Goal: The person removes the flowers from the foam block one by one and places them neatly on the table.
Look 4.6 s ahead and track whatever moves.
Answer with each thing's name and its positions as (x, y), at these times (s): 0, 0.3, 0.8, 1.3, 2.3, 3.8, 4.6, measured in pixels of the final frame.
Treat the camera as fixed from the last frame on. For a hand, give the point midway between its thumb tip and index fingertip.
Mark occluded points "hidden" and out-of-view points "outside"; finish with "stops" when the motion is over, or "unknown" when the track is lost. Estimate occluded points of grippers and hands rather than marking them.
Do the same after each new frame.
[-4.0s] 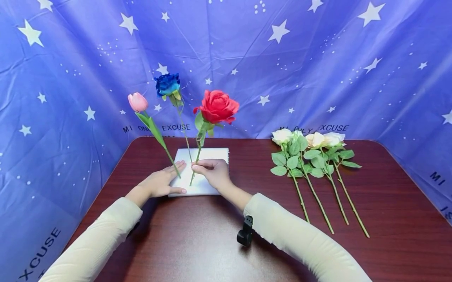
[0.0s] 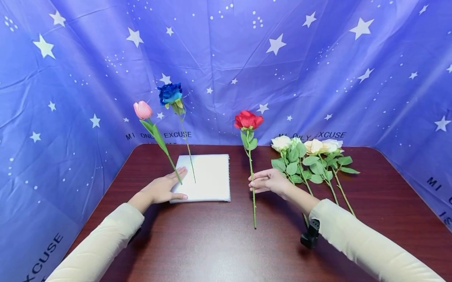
red rose: (251, 160) (257, 164) (268, 171) stops
right hand: (254, 183) (263, 186) (272, 190) (280, 192) (275, 179) (205, 166) (193, 161)

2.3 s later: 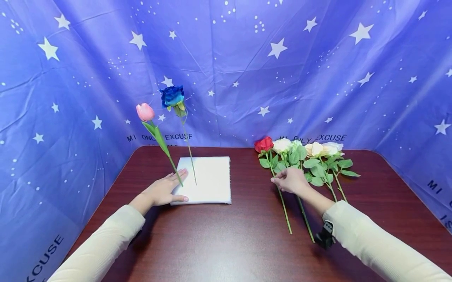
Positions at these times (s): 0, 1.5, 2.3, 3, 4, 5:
blue rose: (185, 128) (185, 128) (185, 128) (221, 135) (220, 134) (216, 134)
right hand: (276, 181) (206, 168) (194, 163) (206, 165) stops

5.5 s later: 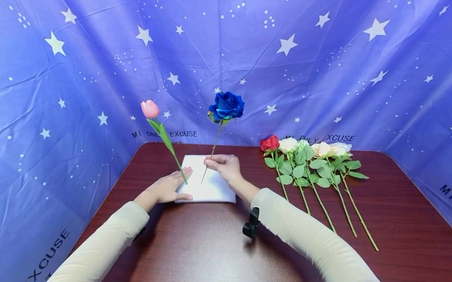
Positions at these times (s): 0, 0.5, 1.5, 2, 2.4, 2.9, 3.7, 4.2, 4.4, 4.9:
blue rose: (220, 132) (219, 133) (216, 131) (218, 131) (220, 130) (223, 125) (242, 145) (254, 154) (256, 157) (260, 165)
right hand: (208, 159) (209, 160) (209, 156) (210, 155) (211, 154) (216, 148) (241, 160) (255, 168) (257, 173) (263, 180)

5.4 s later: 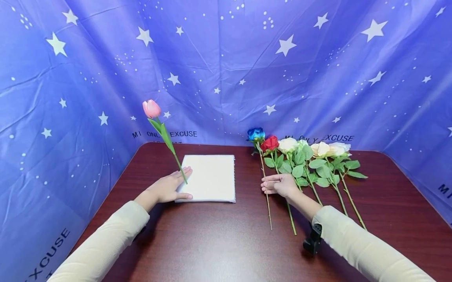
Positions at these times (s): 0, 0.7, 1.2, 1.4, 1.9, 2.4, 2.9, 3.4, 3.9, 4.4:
pink tulip: (167, 139) (167, 139) (167, 139) (167, 139) (167, 139) (167, 139) (167, 139) (167, 140) (190, 145) (207, 143)
right hand: (267, 183) (267, 185) (271, 175) (270, 169) (245, 157) (217, 156) (193, 161) (177, 164) (187, 167) (197, 162)

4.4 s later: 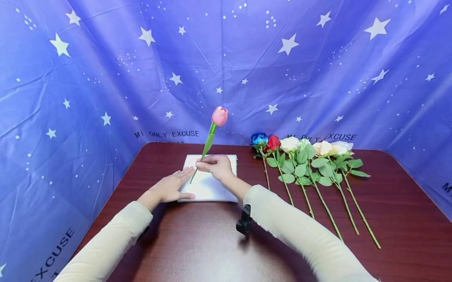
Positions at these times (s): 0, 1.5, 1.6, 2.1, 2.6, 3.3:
pink tulip: (209, 143) (229, 143) (231, 142) (241, 147) (250, 155) (254, 161)
right hand: (200, 162) (218, 154) (221, 154) (237, 158) (251, 164) (254, 171)

